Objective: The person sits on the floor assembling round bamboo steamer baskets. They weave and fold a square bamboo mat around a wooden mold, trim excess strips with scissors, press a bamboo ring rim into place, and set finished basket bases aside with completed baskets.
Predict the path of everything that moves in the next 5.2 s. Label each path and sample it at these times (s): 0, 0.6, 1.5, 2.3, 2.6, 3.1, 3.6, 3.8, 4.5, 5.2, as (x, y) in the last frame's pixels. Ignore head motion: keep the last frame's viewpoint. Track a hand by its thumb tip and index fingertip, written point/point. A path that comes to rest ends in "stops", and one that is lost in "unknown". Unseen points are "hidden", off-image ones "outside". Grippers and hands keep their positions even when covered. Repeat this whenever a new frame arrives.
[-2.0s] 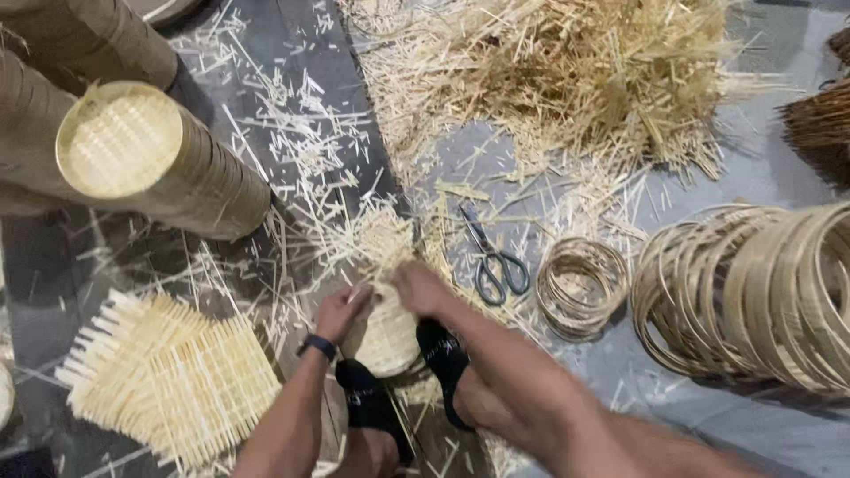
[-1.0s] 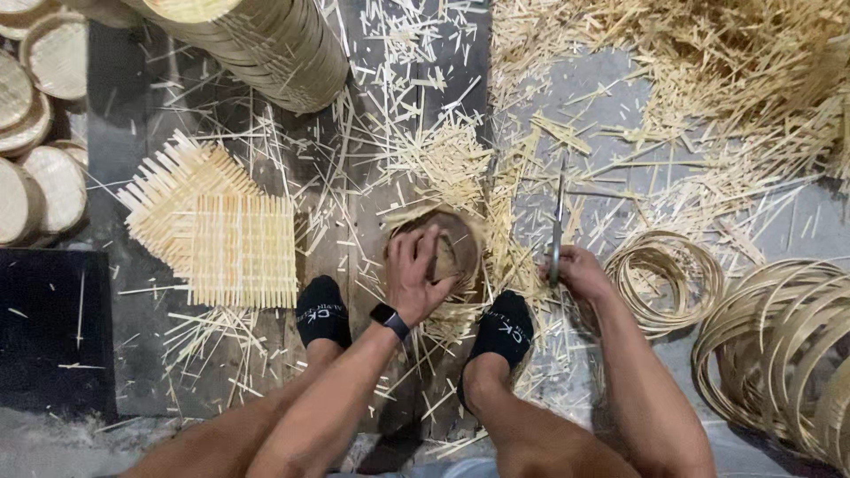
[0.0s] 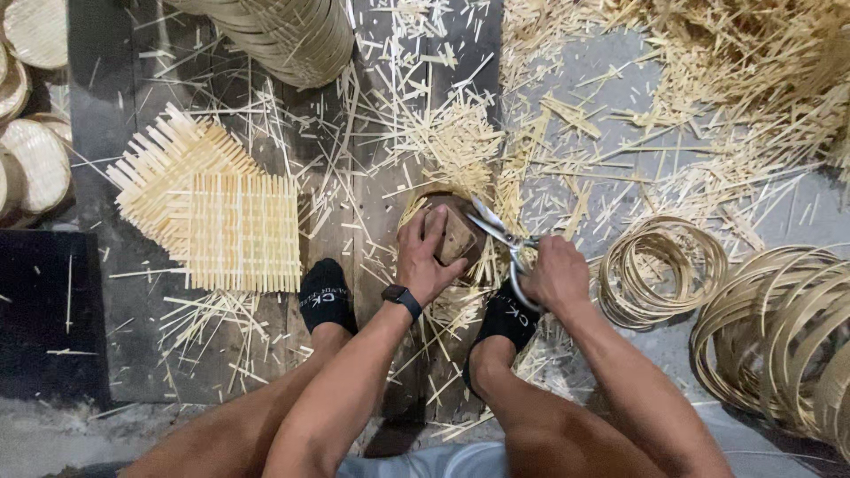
large metal scissors: (511, 243) (510, 231) (508, 225) (507, 224) (505, 219) (496, 221) (497, 217) (538, 196) (556, 201) (556, 201)
round wooden mold with block handle: (446, 234) (450, 242) (442, 236) (440, 236) (430, 227) (438, 234) (436, 235) (436, 237) (449, 248) (449, 234)
round woven bamboo basket: (444, 236) (446, 242) (440, 236) (437, 237) (427, 228) (436, 236) (435, 236) (436, 239) (449, 248) (449, 238)
left hand: (462, 265)/(443, 207) (442, 272)/(466, 220) (438, 266)/(450, 214) (445, 270)/(460, 236) (447, 261)/(421, 196) (425, 258)/(444, 205) (442, 271)/(461, 230) (435, 228)/(416, 195) (434, 199)/(428, 194) (414, 244)/(420, 244)
right hand: (523, 271)/(548, 254) (520, 250)/(548, 237) (516, 241)/(540, 228) (518, 241)/(541, 224) (519, 238)/(534, 225) (511, 235)/(534, 218) (520, 234)/(531, 222) (538, 234)/(559, 227) (483, 242)/(489, 244) (483, 257)/(484, 267)

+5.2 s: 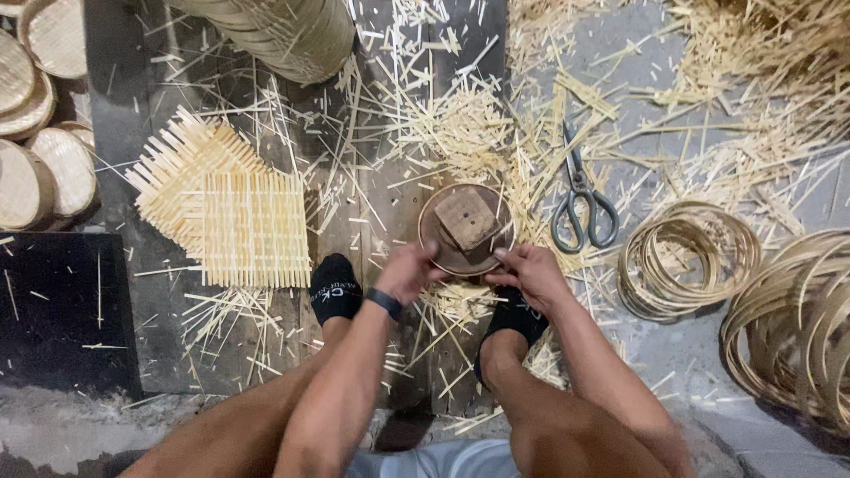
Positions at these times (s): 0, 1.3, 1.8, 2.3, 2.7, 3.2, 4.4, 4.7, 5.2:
round wooden mold with block handle: (465, 227) (500, 266) (505, 255) (508, 257) (506, 255) (459, 221) hidden hidden hidden
round woven bamboo basket: (465, 231) (419, 217) outside outside outside hidden hidden hidden hidden
woven bamboo mat: (255, 228) (255, 228) (255, 228) (255, 228) (255, 228) (255, 228) (437, 226) (441, 230) (443, 229)
left hand: (429, 238)/(436, 238) (456, 261)/(441, 216) (292, 15)/(304, 0) outside outside (417, 197)/(424, 194) (403, 225)/(392, 212) (398, 233)/(391, 222) (355, 221)/(333, 206)
right hand: (501, 250)/(502, 260) (519, 278)/(505, 263) (524, 263)/(509, 250) (526, 262)/(513, 249) (522, 262)/(509, 250) (501, 213)/(483, 215) (495, 227)/(502, 220) (511, 231)/(524, 219) (728, 265)/(748, 267)

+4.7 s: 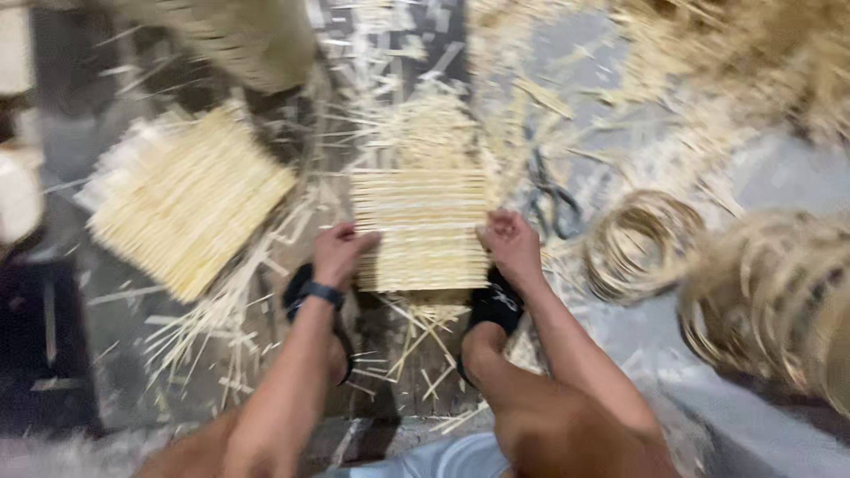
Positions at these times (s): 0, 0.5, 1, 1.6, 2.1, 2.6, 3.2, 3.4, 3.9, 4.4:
woven bamboo mat: (421, 230) (423, 227) (423, 227) (423, 227) (423, 227) (423, 227) (423, 227) (423, 227) (423, 227) (435, 197)
thin bamboo ring: hidden (687, 251) (698, 223) (444, 249) (429, 238) (425, 224) (424, 222) (428, 219) (429, 219) (436, 215)
left hand: (375, 238)/(368, 228) (332, 227)/(308, 214) (472, 185)/(474, 175) (372, 175)/(381, 192) (352, 177)/(359, 207) (373, 211)/(369, 204) (378, 215)/(370, 211) (379, 211)/(374, 209) (382, 209)/(376, 208) (422, 175)/(426, 170)
right hand: (486, 228)/(498, 216) (685, 246)/(703, 247) (657, 195)/(667, 207) (513, 175)/(510, 216) (505, 206)/(496, 234) (470, 212)/(477, 205) (471, 213)/(477, 205) (472, 211)/(478, 204) (471, 208)/(479, 200) (399, 269)/(406, 217)

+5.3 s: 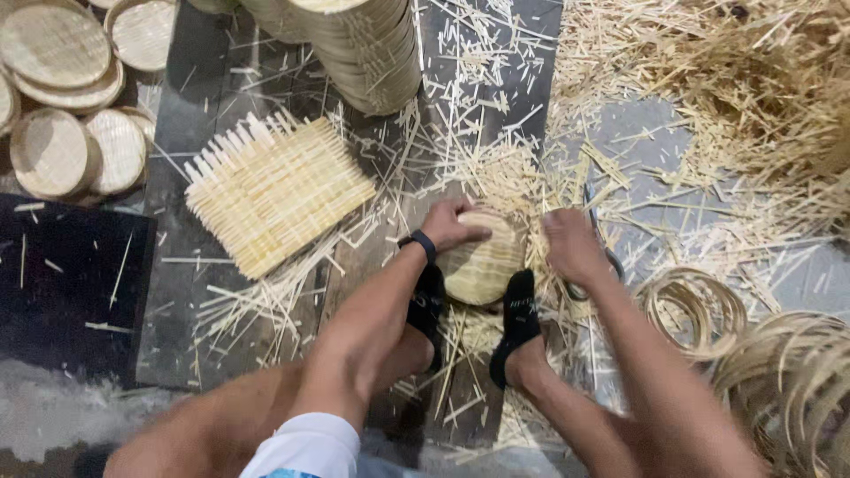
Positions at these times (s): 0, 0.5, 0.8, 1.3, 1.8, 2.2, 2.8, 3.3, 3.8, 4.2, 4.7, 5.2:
large metal scissors: (594, 228) (594, 228) (598, 247) (619, 278) (546, 271) (547, 259) (539, 252) (544, 253) (542, 249) (541, 248) (540, 261) (543, 258)
round wooden mold with block handle: hidden (468, 271) (470, 272) (477, 258) (475, 256) (478, 257) (478, 259) (478, 258) (480, 257) (477, 258) stops
woven bamboo mat: (483, 252) (472, 275) (475, 271) (484, 259) (479, 258) stops
thin bamboo ring: (481, 256) (468, 273) (467, 274) (476, 260) stops
left hand: (493, 231)/(481, 209) (447, 320)/(464, 308) (487, 303)/(454, 250) (478, 285)/(496, 247) (480, 282)/(476, 234) (478, 286)/(488, 237) (494, 284)/(476, 229) (485, 289)/(474, 234) (499, 287)/(476, 227) (479, 286)/(475, 234) (471, 290)/(486, 237) (483, 289)/(469, 227)
right hand: (545, 213)/(553, 224) (589, 292)/(600, 297) (571, 280)/(601, 265) (572, 301)/(591, 311) (548, 290)/(562, 282) (559, 276)/(569, 268) (549, 275)/(571, 264) (553, 268)/(568, 261) (546, 272)/(573, 253) (544, 271)/(566, 249) (547, 272)/(563, 262) (545, 270)/(569, 261)

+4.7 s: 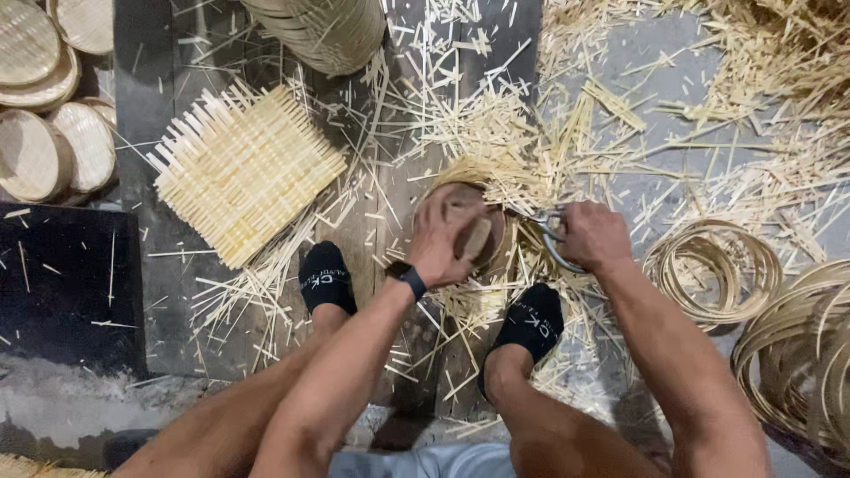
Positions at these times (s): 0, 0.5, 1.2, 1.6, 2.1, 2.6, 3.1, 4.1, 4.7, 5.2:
large metal scissors: (538, 223) (542, 220) (537, 212) (574, 206) (606, 202) stops
round wooden mold with block handle: (465, 227) (464, 225) (461, 220) (464, 224) (485, 242) (480, 241) (486, 235) (548, 249) (570, 228) (570, 229)
woven bamboo mat: (465, 223) (464, 224) (461, 221) (462, 226) (483, 244) (478, 242) (484, 237) (452, 220) (451, 124) outside
thin bamboo ring: (464, 227) (462, 226) (461, 221) (462, 226) (483, 244) (478, 242) (484, 237) (452, 220) (451, 124) outside
left hand: (464, 260)/(476, 201) (477, 258)/(457, 191) (470, 250)/(462, 189) (467, 227)/(438, 177) (485, 197)/(478, 192) (446, 220)/(441, 218) (454, 247)/(461, 250) (418, 190)/(422, 194) (426, 188)/(441, 175) outside
right hand: (551, 233)/(570, 220) (549, 230)/(576, 218) (554, 230)/(575, 216) (577, 227)/(596, 223) (521, 232)/(527, 229) (521, 249)/(523, 244) (520, 254)/(522, 256) (586, 243)/(558, 230) (549, 226)/(608, 200) (554, 227)/(611, 202)

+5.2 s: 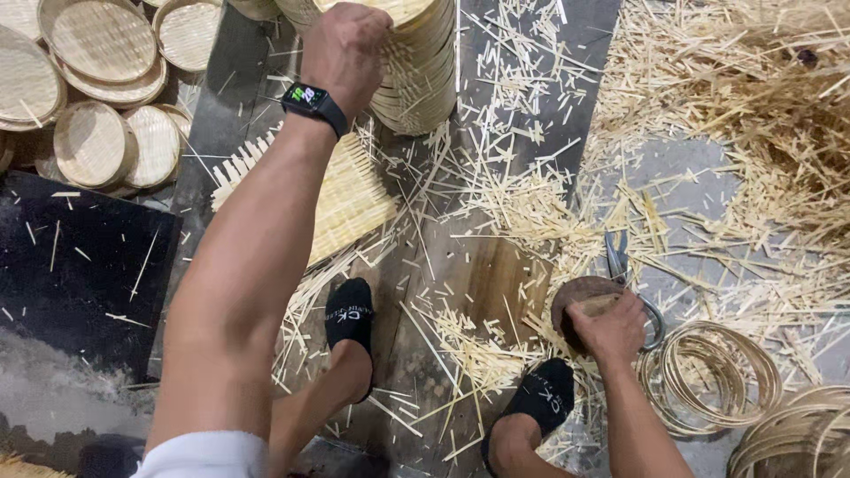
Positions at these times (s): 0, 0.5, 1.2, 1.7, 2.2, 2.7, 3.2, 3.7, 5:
woven bamboo mat: (376, 5) outside outside outside outside outside outside outside hidden
thin bamboo ring: (376, 5) outside outside outside outside outside outside outside hidden
tall stack of bamboo baskets: (409, 69) (409, 69) outside outside outside outside outside outside hidden
tall stack of bamboo baskets: (295, 13) (295, 13) (295, 13) (295, 13) (295, 13) outside outside outside hidden
left hand: (369, 40)/(386, 25) (426, 154)/(345, 97) (480, 36)/outside outside (388, 62)/(319, 66) (366, 39)/(302, 33) (371, 16)/(296, 13) outside (338, 267)/(308, 205)
right hand: (571, 307)/(626, 294) (566, 239)/(594, 202) (512, 135)/(534, 108) (513, 134)/(533, 109) (517, 139)/(535, 117) (523, 137)/(542, 111) (525, 138)/(543, 111) (525, 138)/(543, 111) (704, 331)/(721, 293)

